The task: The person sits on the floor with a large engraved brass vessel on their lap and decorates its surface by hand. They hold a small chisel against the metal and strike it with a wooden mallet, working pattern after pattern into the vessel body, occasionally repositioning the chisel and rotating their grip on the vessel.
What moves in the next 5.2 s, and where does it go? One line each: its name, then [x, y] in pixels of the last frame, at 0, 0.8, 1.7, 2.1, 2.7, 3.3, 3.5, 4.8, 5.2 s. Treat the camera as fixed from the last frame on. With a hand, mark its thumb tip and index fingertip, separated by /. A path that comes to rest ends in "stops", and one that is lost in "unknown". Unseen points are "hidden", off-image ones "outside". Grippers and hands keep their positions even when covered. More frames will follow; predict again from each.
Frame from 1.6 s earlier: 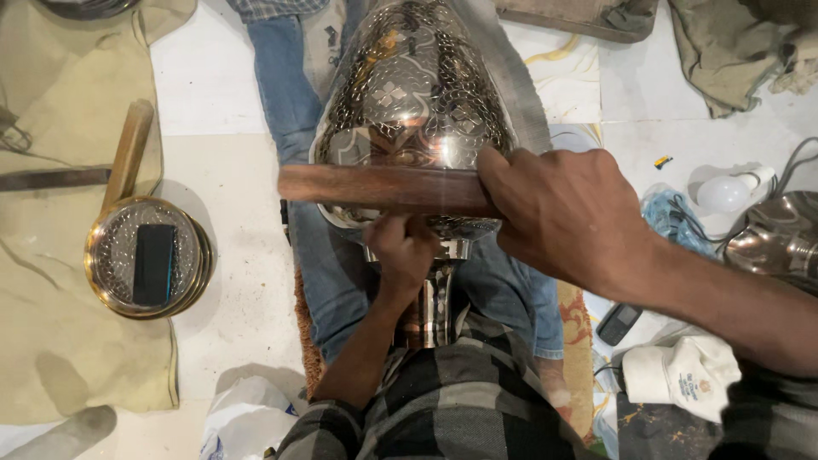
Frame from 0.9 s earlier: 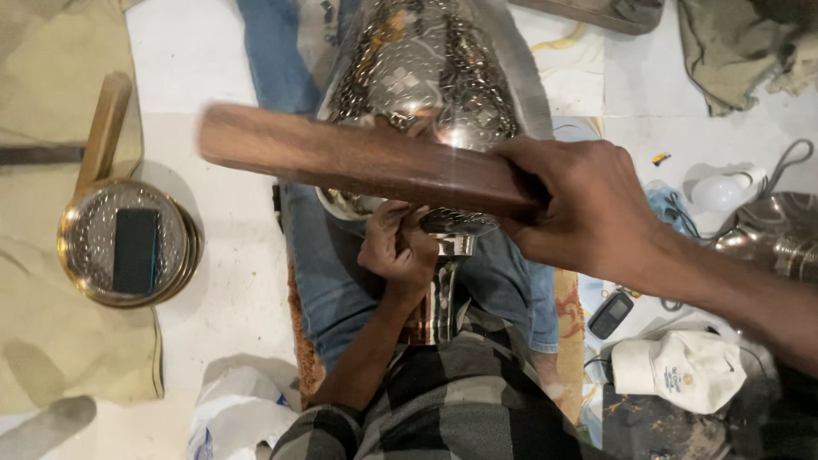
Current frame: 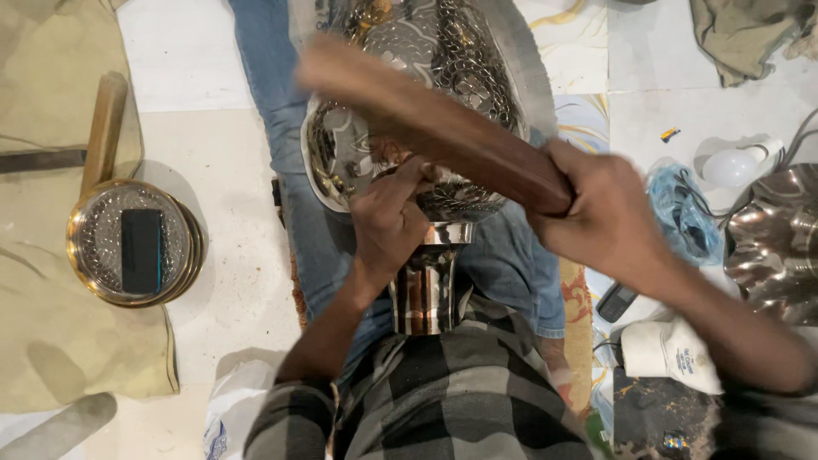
wooden mallet stick: [441, 132] [537, 237] [481, 164] [414, 167] [397, 213] [394, 193] [423, 113] [547, 281] [531, 216]
small metal chisel: [428, 172] [472, 197] hidden hidden hidden hidden [418, 169] [465, 217] [465, 197]
left hand: [406, 187]/[424, 155] [443, 187]/[482, 196] [404, 189]/[429, 165] [404, 203]/[399, 169] [409, 210]/[411, 207] [395, 191]/[392, 186] [409, 181]/[400, 159] [423, 201]/[469, 209] [429, 182]/[472, 183]
right hand: [540, 212]/[544, 187] [495, 278]/[510, 274] [577, 229]/[589, 195] [565, 188]/[559, 158] [487, 184]/[479, 152] [515, 205]/[495, 163] [518, 207]/[519, 183] [481, 248]/[492, 258] [544, 268]/[558, 252]

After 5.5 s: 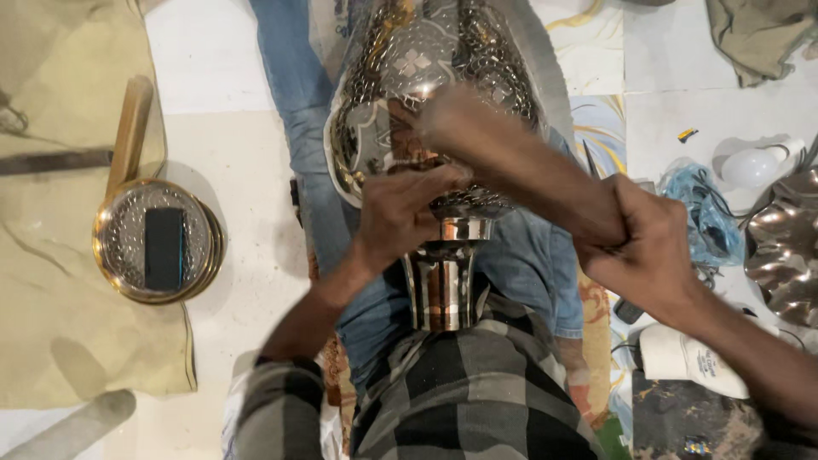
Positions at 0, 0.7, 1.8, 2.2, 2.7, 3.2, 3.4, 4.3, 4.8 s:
wooden mallet stick: [530, 172] [543, 164] [551, 265] [525, 280] [635, 245] [460, 195] [406, 215] [588, 172] [611, 226]
small metal chisel: [477, 190] [465, 176] [483, 226] [478, 232] [474, 213] hidden hidden [506, 180] [517, 198]
left hand: [430, 195]/[457, 175] [456, 182]/[470, 163] [455, 197]/[501, 220] [436, 223]/[485, 220] [457, 215]/[477, 204] [429, 209]/[436, 191] [438, 209]/[436, 192] [467, 173]/[513, 165] [485, 179]/[526, 194]
right hand: [586, 237]/[606, 209] [491, 245]/[506, 235] [500, 253]/[505, 274] [490, 244]/[496, 253] [539, 257]/[555, 267] [590, 235]/[600, 207] [559, 226]/[558, 194] [516, 250]/[531, 242] [555, 255]/[569, 246]

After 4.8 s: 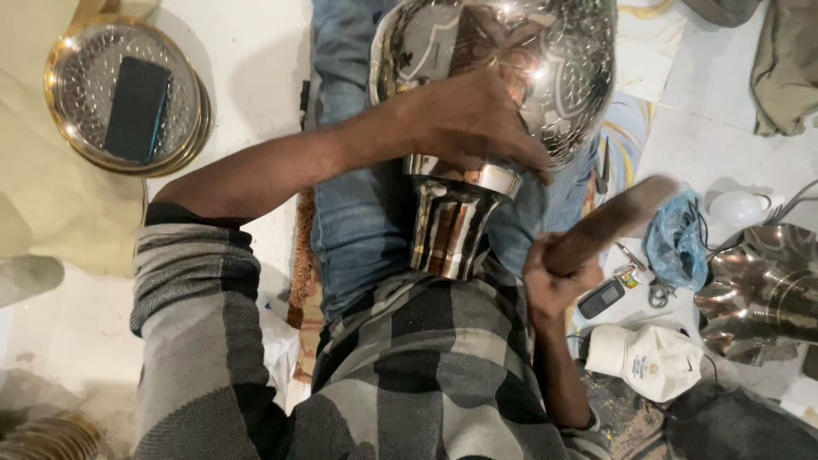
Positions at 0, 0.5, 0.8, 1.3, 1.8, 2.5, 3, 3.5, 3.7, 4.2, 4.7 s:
wooden mallet stick: [606, 226] [550, 208] [580, 281] [572, 248] [567, 206] [484, 161] [459, 158] [654, 97] [595, 122] [552, 164] [559, 187]
small metal chisel: [537, 171] [519, 173] [512, 185] [510, 190] [509, 171] hidden hidden [490, 100] [489, 103] [520, 134] [512, 144]
left hand: [511, 143]/[548, 169] [487, 153]/[524, 172] [485, 161]/[520, 188] [483, 167]/[518, 188] [488, 147]/[524, 174] [447, 155]/[451, 145] [461, 165]/[456, 150] [500, 109]/[500, 72] [487, 111]/[499, 78] [475, 111]/[540, 120] [479, 121]/[542, 141]
right hand: [544, 239]/[560, 235] [491, 231]/[509, 229] [504, 227]/[528, 229] [515, 214]/[551, 215] [540, 241]/[556, 242] [607, 221]/[626, 193] [566, 160]/[562, 128] [549, 187]/[566, 176] [517, 216]/[537, 202] [497, 234]/[516, 220] [556, 247]/[581, 248]

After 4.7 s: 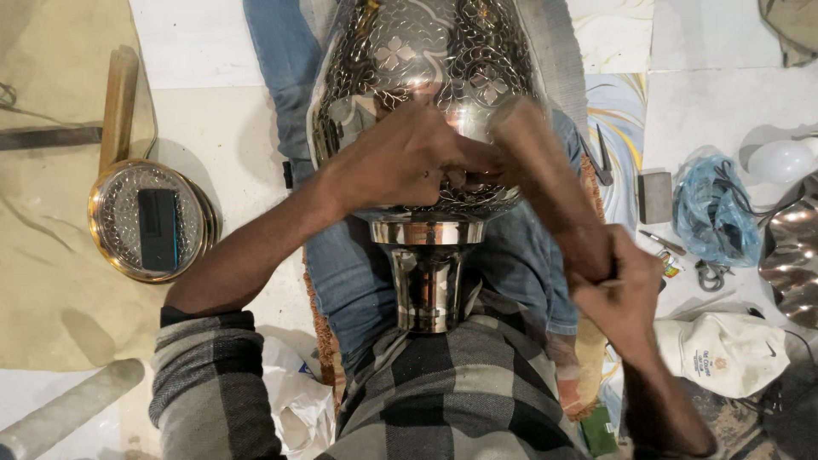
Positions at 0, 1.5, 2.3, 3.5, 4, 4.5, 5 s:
wooden mallet stick: [556, 192] [414, 176] [422, 172] [474, 79] [396, 155] [460, 144] [634, 109]
small metal chisel: [479, 175] hidden hidden [435, 178] [457, 177] [478, 177] [499, 177]
left hand: [443, 160]/[507, 166] [428, 192]/[430, 184] [433, 193]/[437, 173] [434, 174]/[430, 166] [427, 190]/[429, 163] [440, 184]/[461, 146] [454, 170]/[494, 154]
right hand: [568, 254]/[595, 251] [571, 194]/[572, 157] [571, 152]/[566, 129] [561, 179]/[563, 140] [578, 176]/[572, 144] [602, 185]/[604, 141] [597, 218]/[611, 199]

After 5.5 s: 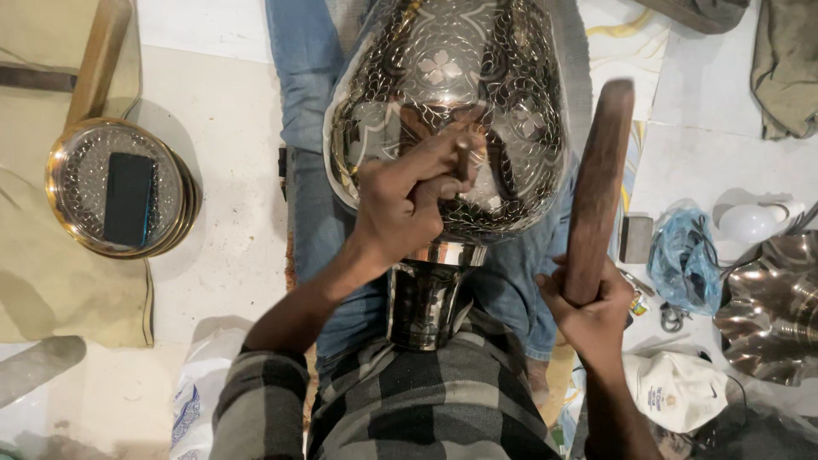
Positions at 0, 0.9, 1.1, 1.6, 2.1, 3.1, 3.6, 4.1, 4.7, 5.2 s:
wooden mallet stick: [597, 192] [480, 150] [481, 159] [415, 174] [480, 161] [464, 189] [442, 138] [563, 251] [548, 238] [569, 222]
small metal chisel: [463, 160] [462, 190] [460, 197] hidden hidden hidden [419, 186] [507, 194] [511, 169] [519, 184]
left hand: [447, 171]/[480, 143] [447, 197]/[474, 153] [446, 201]/[461, 155] [429, 211]/[439, 206] [441, 218]/[470, 192] [430, 222]/[443, 206] [415, 197]/[405, 183] [465, 186]/[516, 174] [463, 186]/[518, 156] [462, 191]/[535, 175]
right hand: [545, 280]/[564, 264] [617, 215]/[634, 179] [622, 217]/[635, 176] [598, 223]/[610, 202] [618, 251]/[623, 210] [604, 256]/[616, 210] [570, 240]/[570, 202] [495, 291]/[509, 288] [487, 283]/[501, 277] [508, 271]/[521, 266]

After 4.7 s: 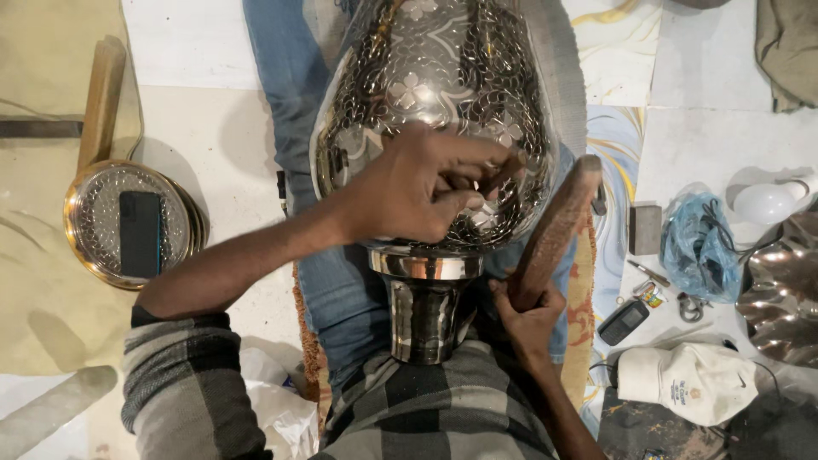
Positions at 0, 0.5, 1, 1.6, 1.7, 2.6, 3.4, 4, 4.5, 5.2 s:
wooden mallet stick: [555, 234] [574, 216] [690, 236] [576, 99] [503, 162] [424, 185] [490, 165] [607, 105] [517, 107] [401, 120]
small metal chisel: [502, 175] [511, 190] [517, 217] [477, 186] [459, 196] hidden [457, 212] [501, 188] [475, 179] [428, 186]
left hand: [456, 196]/[507, 161] [455, 201]/[526, 179] [470, 203]/[530, 211] [433, 209]/[474, 172] [433, 214]/[461, 170] [423, 219]/[428, 187] [448, 224]/[474, 174] [451, 192]/[507, 173] [437, 207]/[473, 173] [424, 197]/[436, 178]
right hand: [496, 283]/[510, 276] [515, 270]/[529, 264] [561, 275]/[571, 275] [618, 222]/[626, 193] [626, 215]/[637, 179] [576, 187]/[580, 154] [606, 216]/[620, 180] [564, 227]/[577, 210] [595, 195]/[602, 175] [561, 170]/[557, 128]

